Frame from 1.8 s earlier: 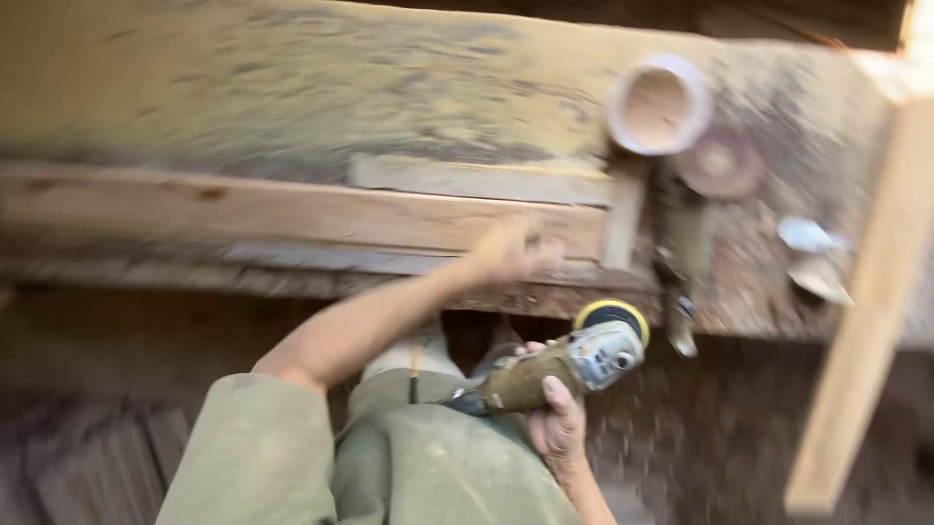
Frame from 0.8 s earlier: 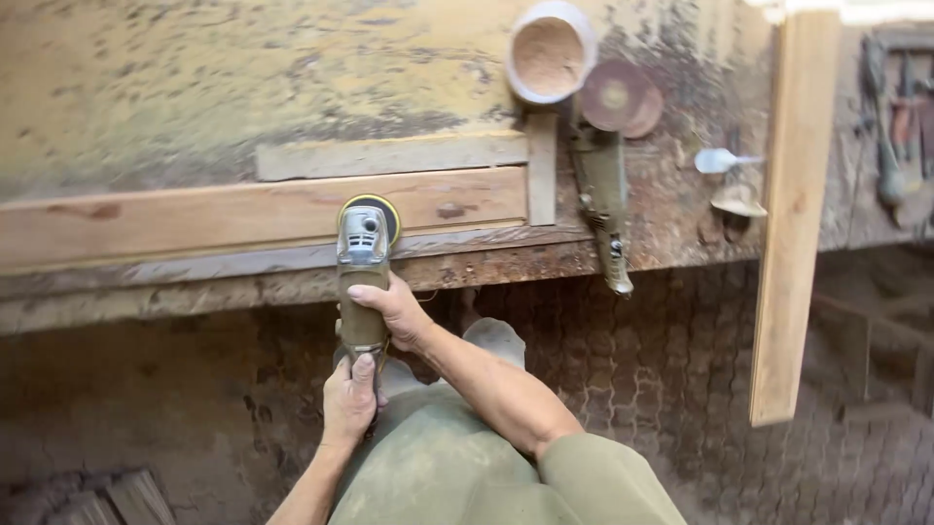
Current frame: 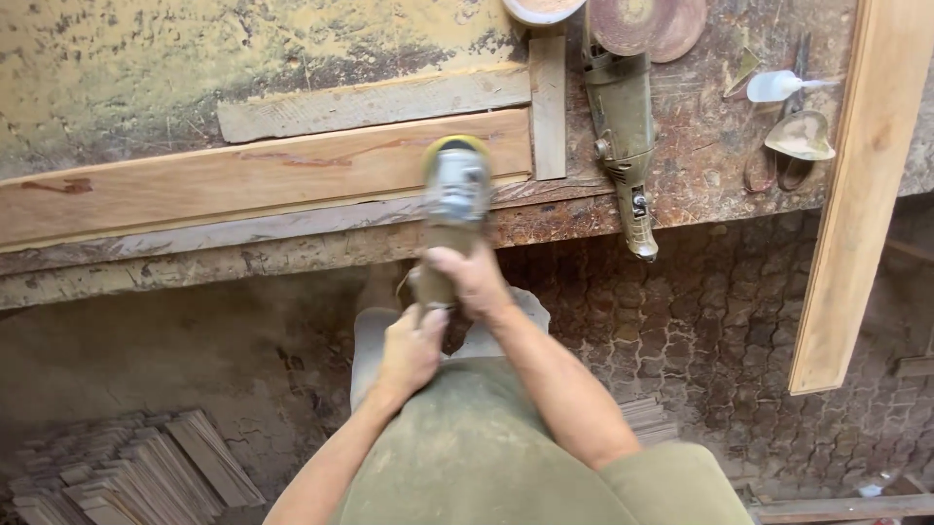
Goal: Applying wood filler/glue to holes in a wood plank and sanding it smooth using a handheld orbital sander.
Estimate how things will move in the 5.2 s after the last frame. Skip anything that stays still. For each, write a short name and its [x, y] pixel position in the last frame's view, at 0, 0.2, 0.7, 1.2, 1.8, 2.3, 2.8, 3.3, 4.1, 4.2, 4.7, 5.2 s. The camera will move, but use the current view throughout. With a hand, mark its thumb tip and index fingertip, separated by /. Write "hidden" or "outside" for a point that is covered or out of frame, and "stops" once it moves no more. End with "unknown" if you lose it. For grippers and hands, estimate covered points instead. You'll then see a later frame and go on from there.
olive sander with yellow pad and yellow cord: [450, 226] [479, 222] [458, 233] [397, 247] [469, 208] [281, 239] [432, 211] [259, 245] [362, 237] [291, 249] [340, 258] [381, 243]
left hand: [443, 319]/[439, 324] [471, 302]/[452, 298] [447, 318]/[436, 323] [401, 330]/[404, 337] [461, 289]/[450, 294] [307, 314]/[327, 332] [425, 296]/[416, 307] [294, 319]/[320, 337] [352, 319]/[350, 321] [294, 335]/[300, 339] [340, 338]/[334, 352] [358, 328]/[356, 324]
right hand: [414, 253]/[427, 231] [459, 240]/[463, 225] [418, 260]/[430, 241] [365, 276]/[386, 246] [438, 229]/[452, 206] [254, 283]/[282, 243] [385, 249]/[400, 223] [237, 286]/[270, 252] [331, 277]/[349, 251] [259, 295]/[283, 264] [296, 297]/[324, 266] [361, 273]/[376, 251]

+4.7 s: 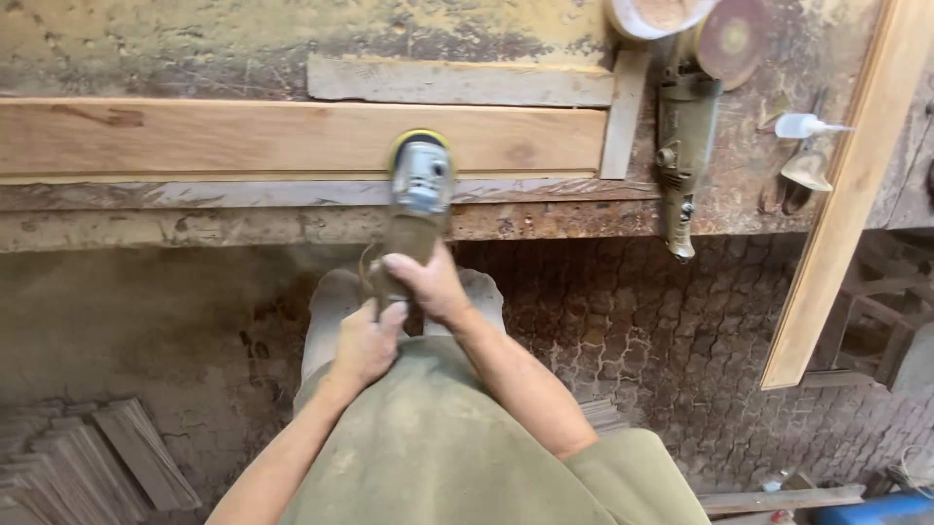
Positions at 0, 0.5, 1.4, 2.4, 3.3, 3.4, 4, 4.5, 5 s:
olive sander with yellow pad and yellow cord: [413, 226] [454, 214] [203, 243] [23, 209] outside outside outside [395, 199] [151, 193]
left hand: [408, 306]/[391, 322] [435, 295]/[411, 296] [223, 325]/[232, 339] [33, 298]/[84, 316] outside outside outside [359, 274]/[348, 284] [143, 279]/[179, 296]
right hand: [373, 261]/[393, 233] [429, 244]/[438, 224] [155, 287]/[190, 254] outside/[22, 223] outside outside outside [364, 215]/[369, 212] [124, 226]/[151, 206]

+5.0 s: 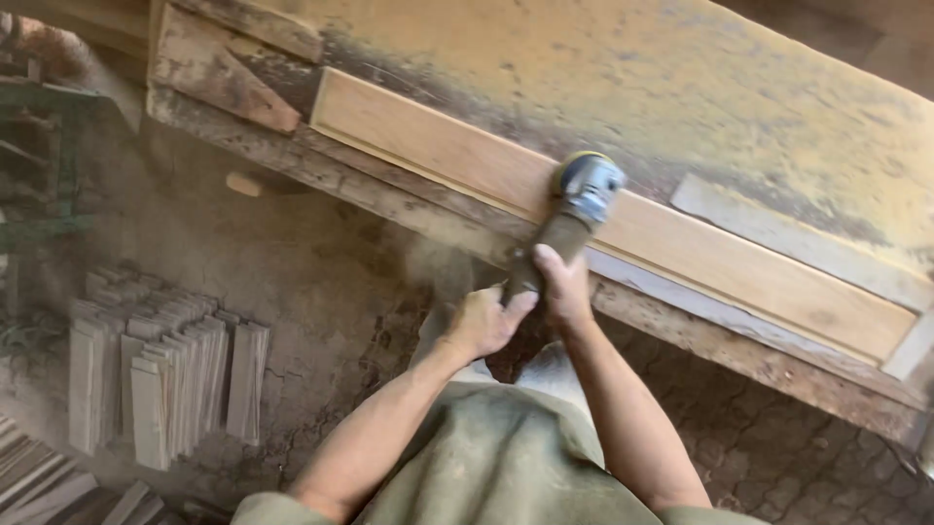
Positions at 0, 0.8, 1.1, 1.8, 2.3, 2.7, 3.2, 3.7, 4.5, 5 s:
olive sander with yellow pad and yellow cord: [563, 233] [414, 187] [292, 151] [278, 176] [540, 267] [844, 380] [584, 277] [291, 179] [361, 182] [707, 318]
left hand: [538, 296]/[511, 308] [384, 256]/[385, 279] [299, 221]/[316, 263] [286, 247]/[300, 283] [512, 336]/[486, 351] [807, 431]/[739, 409] [553, 345]/[521, 346] [294, 247]/[309, 285] [352, 251]/[363, 278] [680, 379]/[644, 391]
right hand: [535, 249]/[547, 239] [365, 202]/[391, 187] [253, 167]/[285, 158] [235, 194]/[272, 185] [511, 288]/[530, 271] [799, 381]/[785, 366] [550, 301]/[561, 285] [256, 203]/[277, 190] [337, 203]/[353, 196] [693, 334]/[698, 318]

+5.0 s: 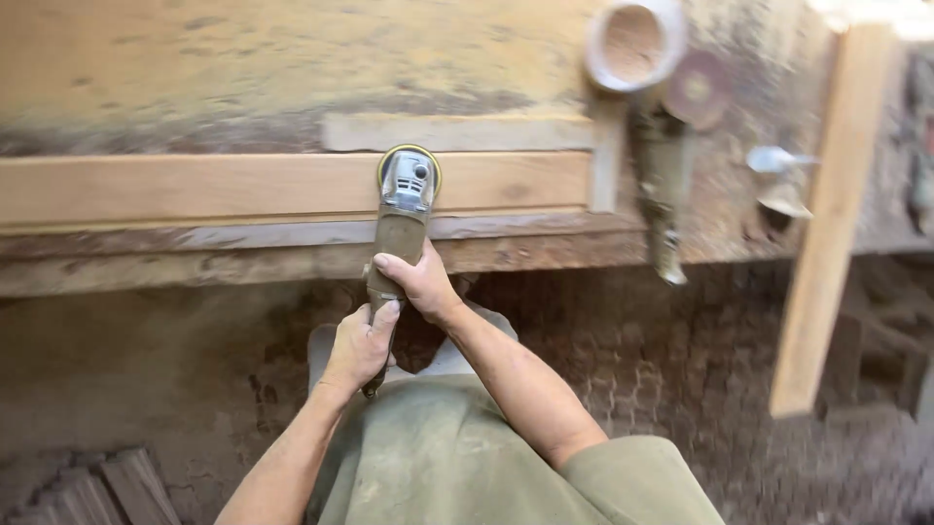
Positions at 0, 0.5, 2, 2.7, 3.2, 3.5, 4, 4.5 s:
olive sander with yellow pad and yellow cord: [398, 241] [554, 230] [776, 280] [742, 236] stops
olive sander with dark pad and red cord: [665, 168] [665, 168] [665, 168] [665, 168] [665, 168] [677, 159] [563, 244] [343, 291]
left hand: [400, 308]/[393, 334] [533, 294]/[504, 303] [460, 338]/[449, 316] [405, 199]/[369, 172] [381, 204]/[356, 192] [387, 307]/[371, 293] [514, 364]/[512, 336] [369, 385]/[357, 383]
right hand: [371, 263]/[387, 245] [541, 246]/[535, 239] [721, 295]/[771, 300] [752, 256]/[793, 248] [615, 224]/[666, 208] [639, 174]/[691, 153] [538, 270]/[517, 240] [346, 314]/[328, 293]

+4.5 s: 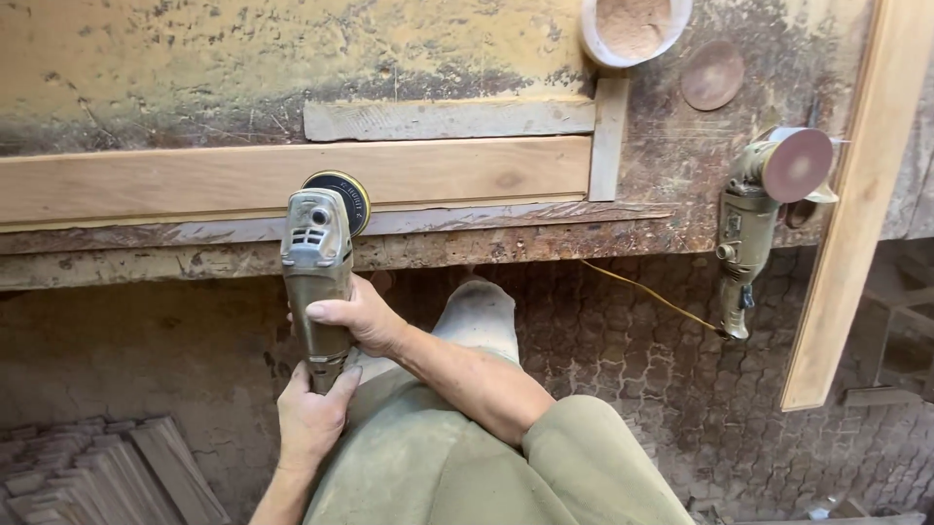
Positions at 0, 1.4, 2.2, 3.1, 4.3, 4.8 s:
olive sander with dark pad and red cord: [320, 284] [451, 216] [135, 239] [268, 238] outside [291, 252]
left hand: [353, 377]/[341, 373] [450, 321]/[445, 325] [138, 330]/[164, 347] [260, 320]/[268, 348] outside [287, 346]/[282, 352]
right hand: [318, 312]/[302, 288] [432, 241]/[441, 220] [111, 262]/[129, 243] [240, 249]/[263, 230] outside [255, 272]/[273, 260]

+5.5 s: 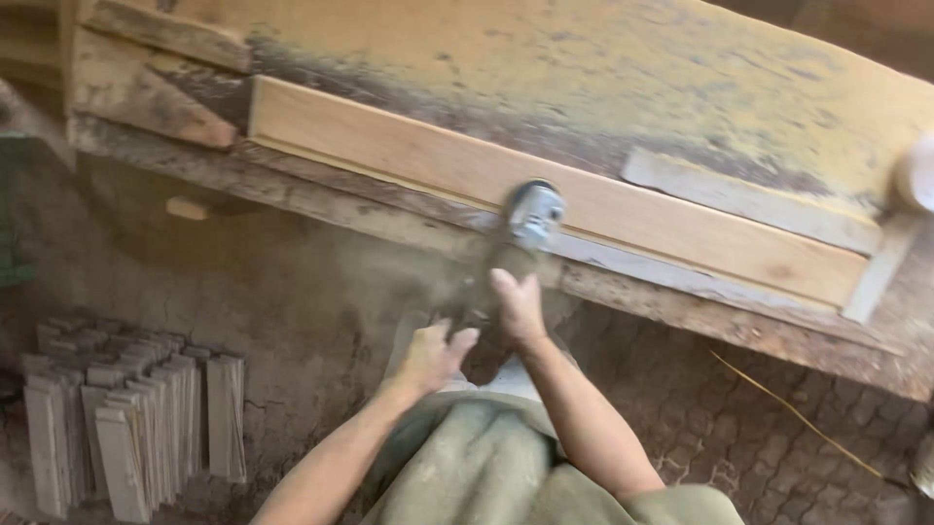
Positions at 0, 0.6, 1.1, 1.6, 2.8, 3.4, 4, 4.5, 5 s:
olive sander with dark pad and red cord: [512, 262] [305, 207] [719, 321] [870, 406] [930, 301] [924, 325] stops
long wooden plank with filled knots: [547, 194] [547, 194] [547, 194] [547, 194] [522, 237] [250, 203] hidden hidden hidden
left hand: [481, 331]/[461, 346] [307, 291]/[330, 330] [677, 384]/[635, 385] [765, 466]/[742, 439] [598, 250]/[543, 234] [221, 198]/[212, 238] unknown
right hand: [481, 268]/[505, 267] [276, 228]/[296, 218] [691, 322]/[685, 310] [841, 403]/[850, 396] [876, 319]/outside [813, 335]/[872, 332] [591, 467]/[615, 469] [695, 491]/[709, 501] outside

